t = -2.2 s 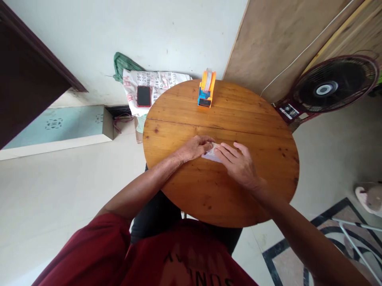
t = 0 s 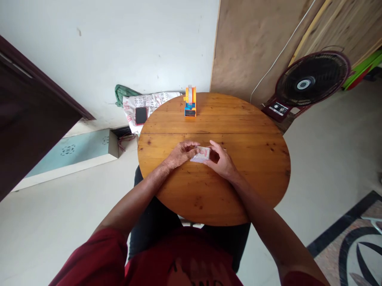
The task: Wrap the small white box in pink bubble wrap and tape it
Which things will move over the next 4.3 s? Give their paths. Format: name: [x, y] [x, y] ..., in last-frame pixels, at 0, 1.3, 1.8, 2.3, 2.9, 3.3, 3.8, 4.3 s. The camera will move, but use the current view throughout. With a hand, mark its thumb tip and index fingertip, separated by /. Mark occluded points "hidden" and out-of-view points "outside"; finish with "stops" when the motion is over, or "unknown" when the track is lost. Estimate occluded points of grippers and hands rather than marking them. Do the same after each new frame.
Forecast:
left hand: [203, 151]/[200, 147] [204, 151]/[200, 145] [206, 152]/[201, 140] [196, 144]/[193, 143] [199, 150]/[196, 146] [199, 145]/[197, 144] stops

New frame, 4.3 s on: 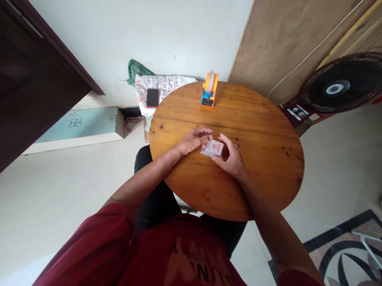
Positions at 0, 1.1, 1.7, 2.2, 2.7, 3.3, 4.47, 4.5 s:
left hand: [214, 138]/[212, 134] [212, 141]/[212, 137] [217, 145]/[214, 138] [219, 148]/[216, 137] [216, 137]/[214, 133] [214, 141]/[212, 136] [195, 118]/[194, 119] [195, 119]/[194, 119]
right hand: [213, 157]/[219, 135] [216, 156]/[221, 136] [215, 156]/[220, 137] [214, 156]/[220, 136] [215, 157]/[221, 136] [216, 155]/[223, 136] [241, 157]/[238, 165] [240, 157]/[238, 164]

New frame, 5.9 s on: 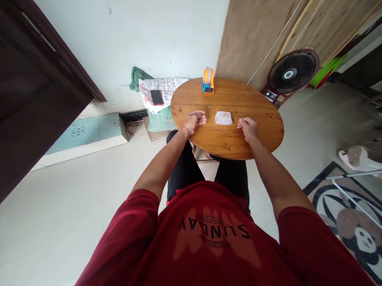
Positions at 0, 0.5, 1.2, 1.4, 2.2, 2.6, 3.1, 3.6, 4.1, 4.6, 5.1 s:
left hand: [204, 114]/[204, 113] [203, 115]/[204, 114] [221, 118]/[221, 112] [223, 117]/[224, 110] [223, 113]/[225, 110] [223, 113]/[225, 110] [223, 112]/[225, 109] [223, 112]/[224, 109] [224, 112]/[225, 109] [227, 113]/[224, 110] [227, 122]/[226, 108]
right hand: [239, 120]/[239, 122] [239, 119]/[239, 122] [225, 125]/[227, 108] [224, 125]/[226, 108] [228, 113]/[227, 114] [227, 114]/[226, 116] [228, 112]/[228, 115] [232, 110]/[231, 111] [228, 114]/[227, 116] [231, 110]/[229, 112] [235, 106]/[232, 109]

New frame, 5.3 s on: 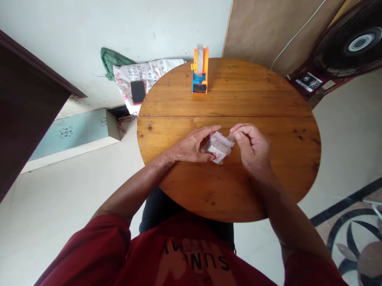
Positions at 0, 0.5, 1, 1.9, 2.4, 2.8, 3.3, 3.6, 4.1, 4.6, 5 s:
pink bubble wrap sheet: [219, 148] [224, 146] [224, 146] [220, 141] [222, 138] [220, 141] [228, 136] [226, 138] [226, 137] [227, 138] [220, 132]
left hand: [216, 160]/[221, 128] [216, 165]/[224, 128] [216, 152]/[221, 140] [213, 134]/[218, 129] [216, 140]/[218, 137] [216, 140]/[220, 134] [214, 136]/[216, 127] [209, 130]/[210, 126] [222, 131]/[219, 129] [224, 134]/[219, 129] [198, 116]/[194, 121]
right hand: [238, 133]/[233, 136] [254, 124]/[246, 127] [254, 118]/[248, 123] [234, 100]/[234, 107] [250, 103]/[251, 109] [228, 122]/[229, 128] [250, 124]/[250, 131] [248, 125]/[246, 132] [250, 127]/[248, 133] stops

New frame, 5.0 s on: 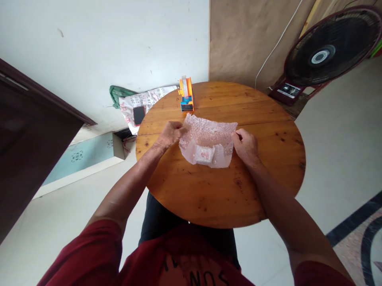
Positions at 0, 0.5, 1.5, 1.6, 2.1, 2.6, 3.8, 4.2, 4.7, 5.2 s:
small white box with red logo: [205, 155] [205, 155] [205, 155] [205, 155] [205, 155] [204, 153] [228, 144] [256, 147] stops
pink bubble wrap sheet: [208, 141] [208, 141] [205, 154] [204, 155] [207, 153] [202, 154] [206, 152] stops
left hand: [186, 130]/[182, 134] [186, 130]/[184, 123] [201, 191]/[206, 194] [203, 191]/[210, 193] [216, 186]/[218, 186] [218, 184]/[221, 182] [218, 188]/[229, 165] [220, 189]/[228, 170] [220, 189]/[229, 168] [206, 156]/[209, 146]
right hand: [234, 133]/[234, 139] [232, 132]/[231, 137] [232, 132]/[232, 135] [232, 132]/[231, 135] [230, 128]/[231, 132] [210, 154]/[203, 148] [230, 149]/[231, 141] [256, 152]/[259, 140] [219, 150]/[210, 142] [218, 147]/[218, 137]

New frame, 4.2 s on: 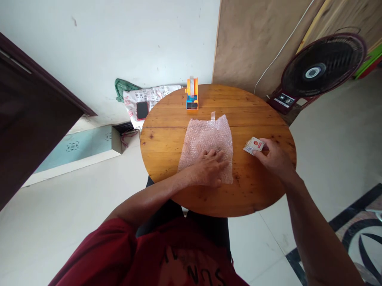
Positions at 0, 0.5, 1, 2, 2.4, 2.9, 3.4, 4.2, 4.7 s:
left hand: [220, 182]/[228, 166] [219, 182]/[229, 164] [208, 151]/[211, 143] [207, 153]/[205, 137] [207, 151]/[204, 137] [207, 151]/[204, 137] [210, 161]/[213, 143] stops
right hand: [254, 151]/[257, 140] [222, 146]/[213, 139] [219, 144]/[219, 136] [221, 144]/[223, 132] [220, 145]/[221, 135] [218, 146]/[220, 138] [218, 146]/[221, 136] [222, 145]/[221, 136] [221, 145]/[221, 136]

